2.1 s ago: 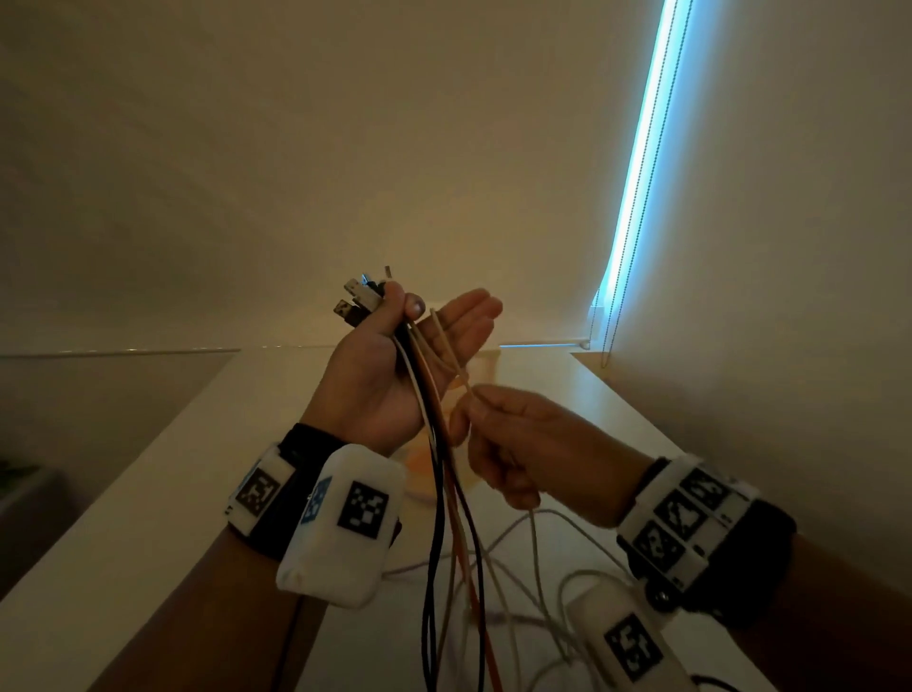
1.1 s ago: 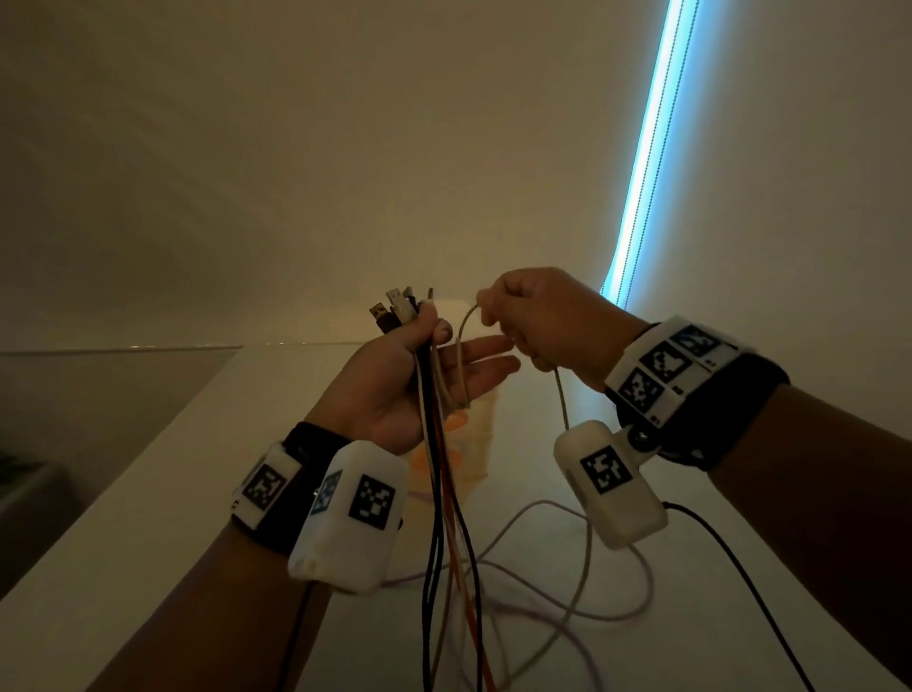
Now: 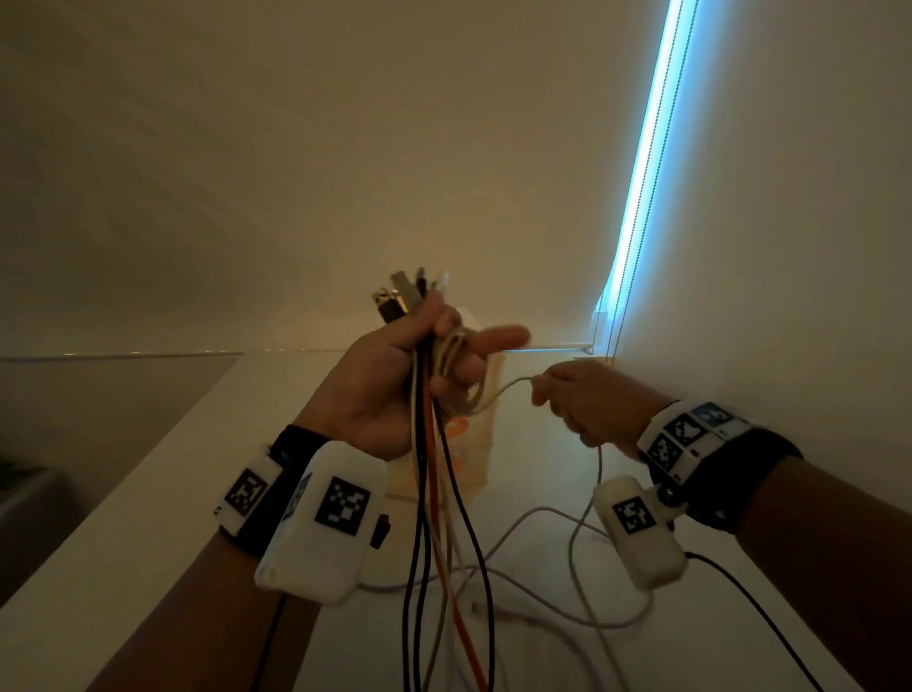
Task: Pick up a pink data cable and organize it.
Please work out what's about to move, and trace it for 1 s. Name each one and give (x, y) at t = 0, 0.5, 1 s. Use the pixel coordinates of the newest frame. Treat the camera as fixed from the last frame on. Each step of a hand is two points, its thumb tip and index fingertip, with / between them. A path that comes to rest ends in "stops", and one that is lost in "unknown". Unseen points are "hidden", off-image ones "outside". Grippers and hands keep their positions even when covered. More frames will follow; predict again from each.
beige data cable: (467, 382) (449, 350) (462, 365)
left hand: (435, 294)/(441, 334) (415, 287)/(432, 325) (405, 285)/(420, 319)
right hand: (537, 386)/(539, 410) (465, 364)/(470, 396) (511, 408)/(512, 439)

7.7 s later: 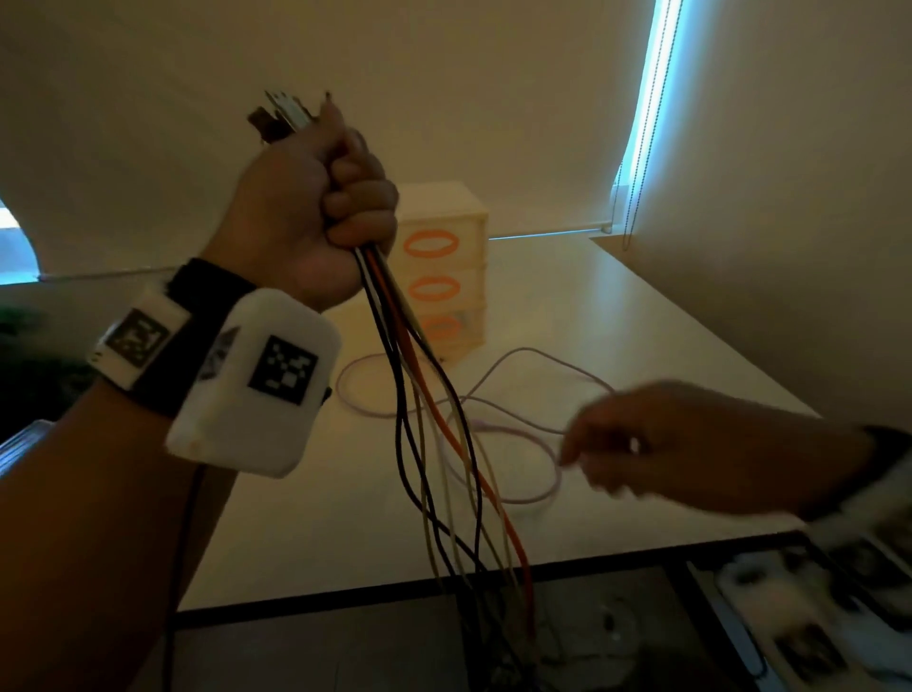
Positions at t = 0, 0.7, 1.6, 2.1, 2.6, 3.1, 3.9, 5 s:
bundle of multicolored data cables: hidden (388, 363) (407, 352) (367, 303) (411, 347) (374, 315) (412, 382) (383, 355)
pink data cable: (492, 410) (480, 408) (481, 370) (488, 342) (452, 285) (417, 318) (483, 324) (427, 331)

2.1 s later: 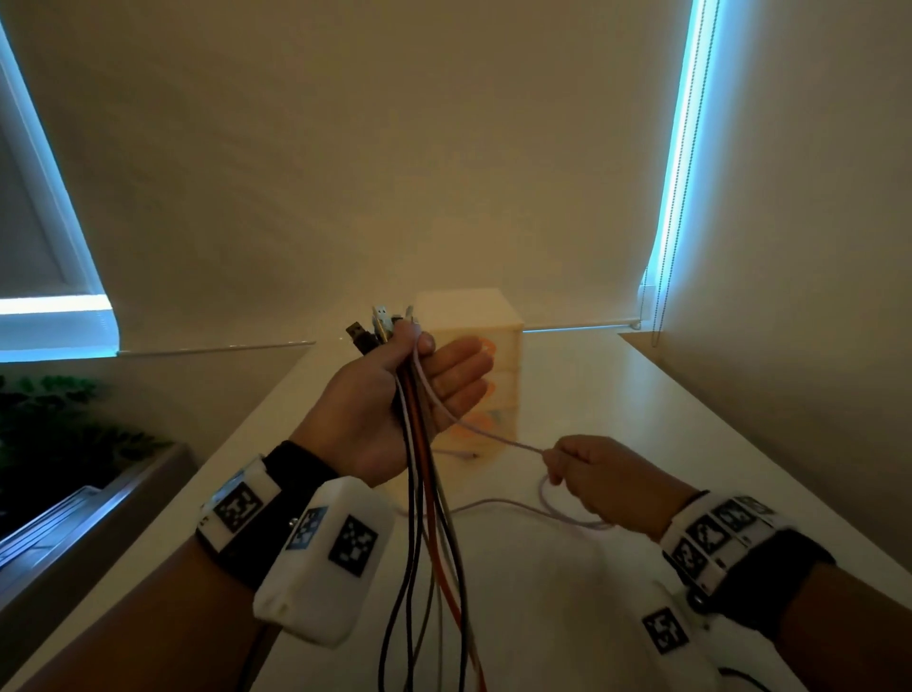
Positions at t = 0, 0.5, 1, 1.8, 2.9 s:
bundle of multicolored data cables: (415, 421) (452, 463) (420, 432) (453, 501) (427, 471)
pink data cable: (520, 445) (487, 389) (453, 420) (515, 427) (461, 431)
left hand: (411, 319)/(433, 350) (475, 365)/(495, 408) (395, 330)/(418, 360) (501, 396)/(504, 441) (446, 363)/(460, 404)
right hand: (545, 453)/(557, 487) (498, 342)/(513, 374) (477, 444)/(482, 478) (549, 340)/(556, 370) (507, 395)/(529, 414)

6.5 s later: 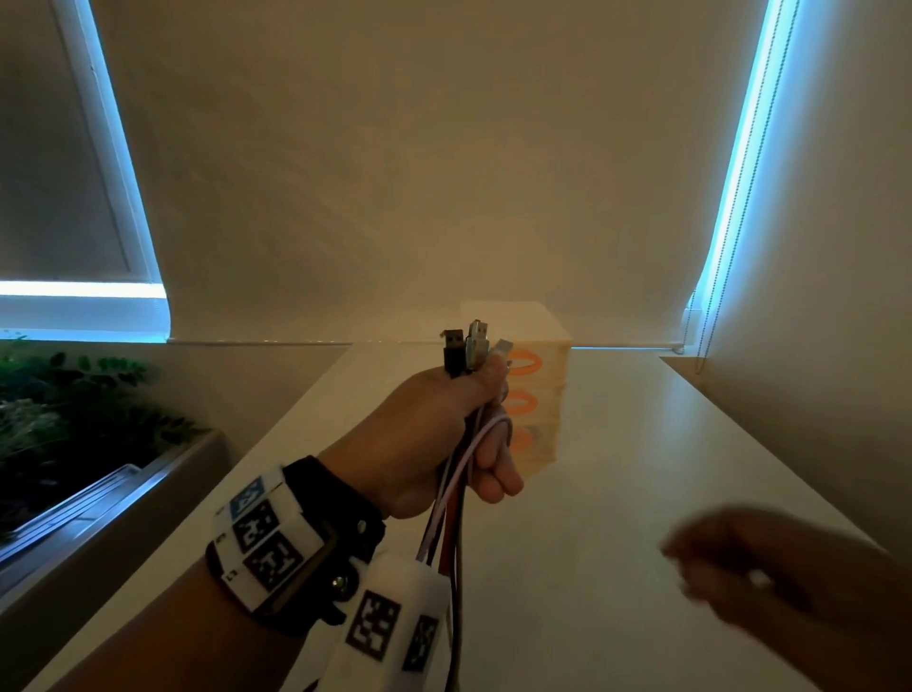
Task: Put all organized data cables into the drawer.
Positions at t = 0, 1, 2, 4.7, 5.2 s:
bundle of multicolored data cables: hidden (488, 447) (458, 489) (462, 425) hidden
pink data cable: hidden (553, 538) (503, 520) hidden hidden

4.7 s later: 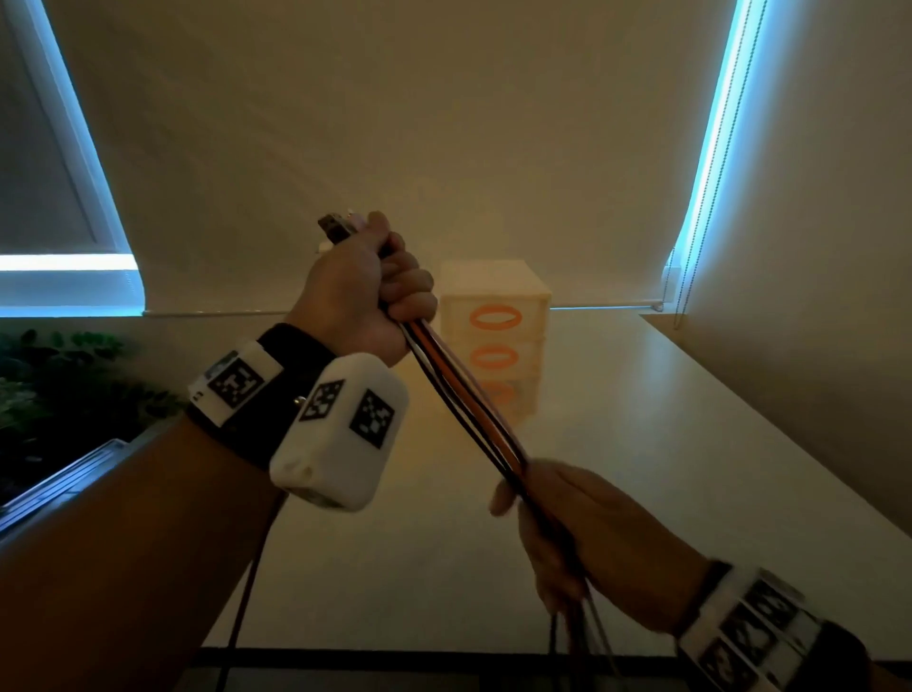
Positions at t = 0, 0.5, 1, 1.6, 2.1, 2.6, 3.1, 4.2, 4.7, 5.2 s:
bundle of multicolored data cables: (442, 368) hidden hidden (418, 444) (430, 474) (465, 441) (460, 432) (430, 350) (416, 408) (421, 426)

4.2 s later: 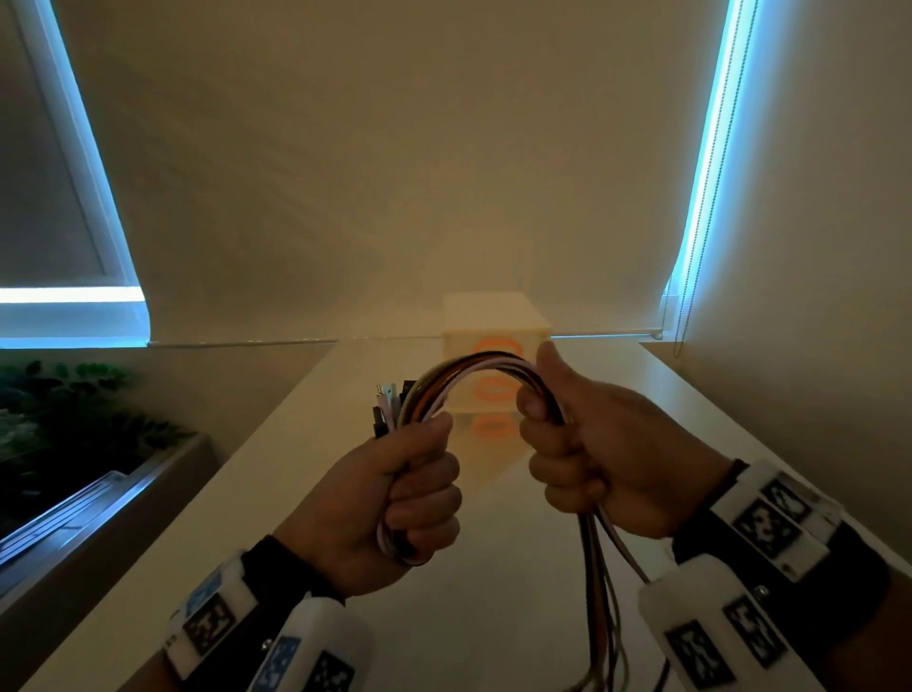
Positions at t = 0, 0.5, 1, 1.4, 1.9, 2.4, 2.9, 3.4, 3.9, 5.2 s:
bundle of multicolored data cables: (435, 392) (421, 449) (425, 466) (421, 471) (388, 466) (344, 443) (349, 449) (374, 435) (371, 468) (424, 489)
left hand: (455, 428)/(414, 467) (430, 391)/(420, 454) (460, 423)/(477, 463) (458, 442)/(479, 446) (418, 418)/(441, 442) (338, 355)/(334, 385) (331, 357)/(334, 387) (358, 342)/(361, 374) (391, 349)/(367, 369) (489, 406)/(466, 462)
right hand: (541, 344)/(543, 414) (475, 400)/(480, 475) (454, 433)/(453, 504) (420, 419)/(441, 487) (414, 453)/(439, 521) (440, 550)/(429, 612) (420, 579)/(425, 617) (409, 494)/(405, 460) (409, 503)/(424, 506) (450, 402)/(464, 384)

